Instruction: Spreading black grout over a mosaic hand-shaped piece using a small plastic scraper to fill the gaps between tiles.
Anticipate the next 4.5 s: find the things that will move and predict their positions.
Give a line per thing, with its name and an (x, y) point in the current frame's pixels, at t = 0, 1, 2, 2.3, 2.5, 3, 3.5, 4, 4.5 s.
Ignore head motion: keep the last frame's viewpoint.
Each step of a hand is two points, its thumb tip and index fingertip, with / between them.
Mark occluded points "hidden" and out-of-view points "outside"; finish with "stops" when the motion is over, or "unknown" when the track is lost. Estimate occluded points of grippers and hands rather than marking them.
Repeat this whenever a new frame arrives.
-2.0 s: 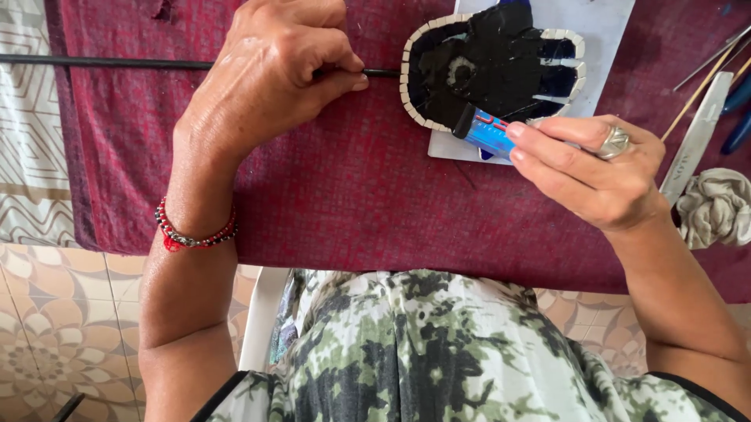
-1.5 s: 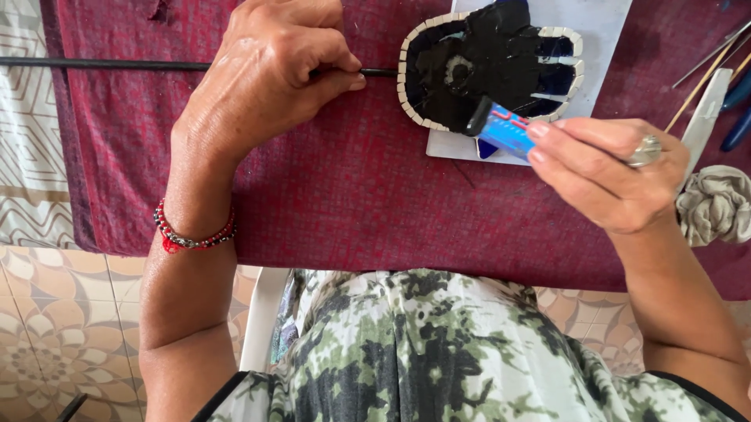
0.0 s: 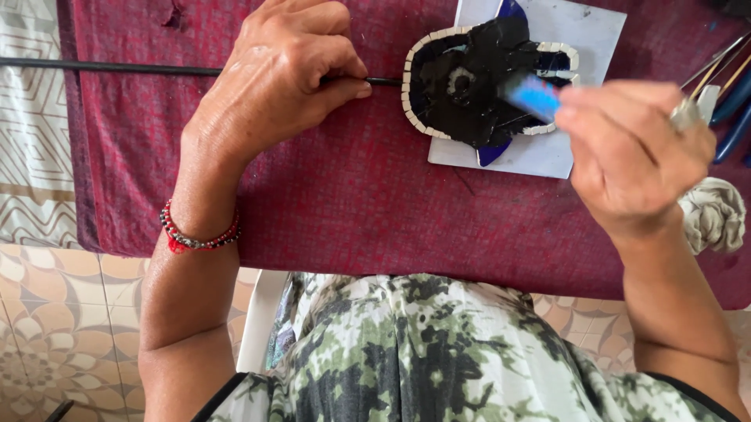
small blue plastic scraper card: (530, 95) (470, 60) (477, 50) (460, 62) (471, 82) (516, 57) (476, 76) (438, 94) (444, 57)
right hand: (570, 101)/(567, 111) (481, 80)/(472, 89) (485, 63)/(482, 73) (469, 87)/(464, 95) (480, 101)/(484, 113) (538, 36)/(531, 26) (447, 51)/(455, 47) (450, 108)/(459, 113) (468, 65)/(463, 83)

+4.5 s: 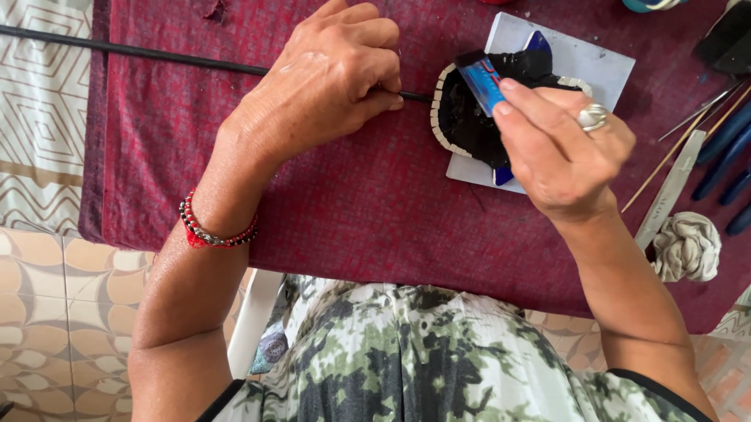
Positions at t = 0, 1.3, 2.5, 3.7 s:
small blue plastic scraper card: (481, 81) (497, 106) (556, 87) (504, 59)
hand-shaped mosaic piece on a black rod: (508, 108) (509, 108) (507, 135) (507, 135)
left hand: (402, 106)/(381, 93) (404, 106)/(383, 92) (434, 73)/(452, 51) (434, 21)/outside
right hand: (504, 91)/(496, 107) (520, 115)/(514, 126) (573, 61)/(588, 46) (511, 26)/(528, 10)

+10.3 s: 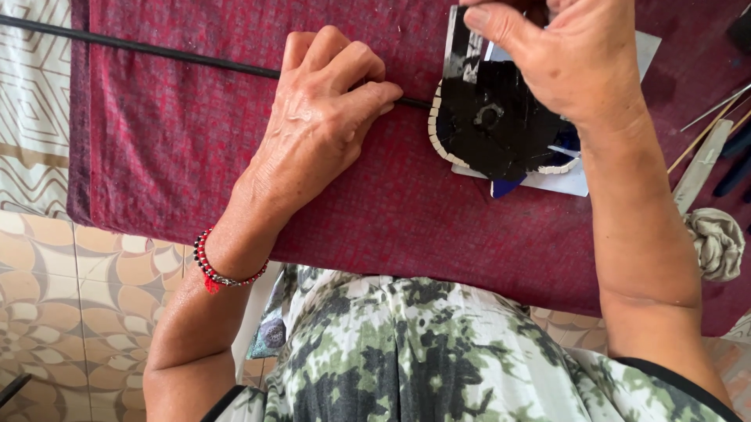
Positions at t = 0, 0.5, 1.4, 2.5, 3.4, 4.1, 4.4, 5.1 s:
small blue plastic scraper card: hidden (518, 30) (479, 95) (470, 111) (457, 104) (503, 91) (484, 104) (480, 97)
left hand: (396, 86)/(398, 95) (395, 86)/(398, 95) (369, 86)/(377, 93) (368, 87)/(383, 89) (371, 89)/(387, 92) (370, 83)/(384, 91) stops

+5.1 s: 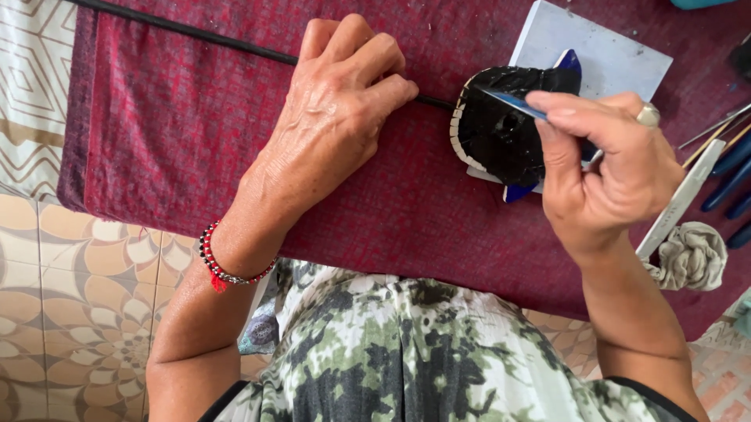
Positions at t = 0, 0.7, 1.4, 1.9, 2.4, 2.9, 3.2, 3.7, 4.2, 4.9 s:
small blue plastic scraper card: (512, 102) (492, 109) (511, 118) (501, 60) (475, 95) (490, 127) (498, 134) (481, 123) (492, 131) (497, 116)
right hand: (547, 115)/(553, 120) (553, 124)/(525, 132) (553, 130)/(544, 140) (533, 49)/(534, 57) (545, 57)/(493, 78) (538, 134)/(527, 152) (539, 141)/(530, 158) (527, 126)/(517, 147) (535, 142)/(525, 156) (495, 135)/(496, 146)

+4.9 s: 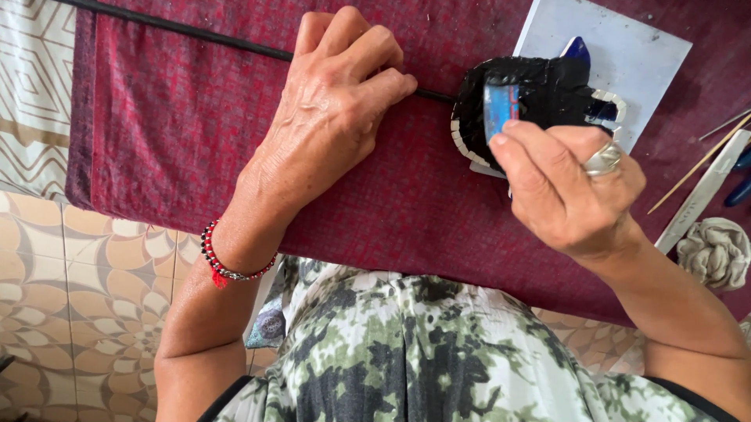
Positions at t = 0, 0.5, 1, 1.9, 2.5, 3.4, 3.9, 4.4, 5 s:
small blue plastic scraper card: (501, 108) (489, 127) (532, 120) (493, 117) (506, 127) (494, 131) (483, 134) (492, 141) (481, 96)
right hand: (499, 128)/(499, 139) (493, 161)/(486, 164) (576, 138)/(569, 139) (486, 127)/(490, 135) (543, 143)/(538, 139) (545, 120)/(534, 144) (528, 131)/(524, 154) (547, 142)/(528, 153) (522, 95)/(517, 115)

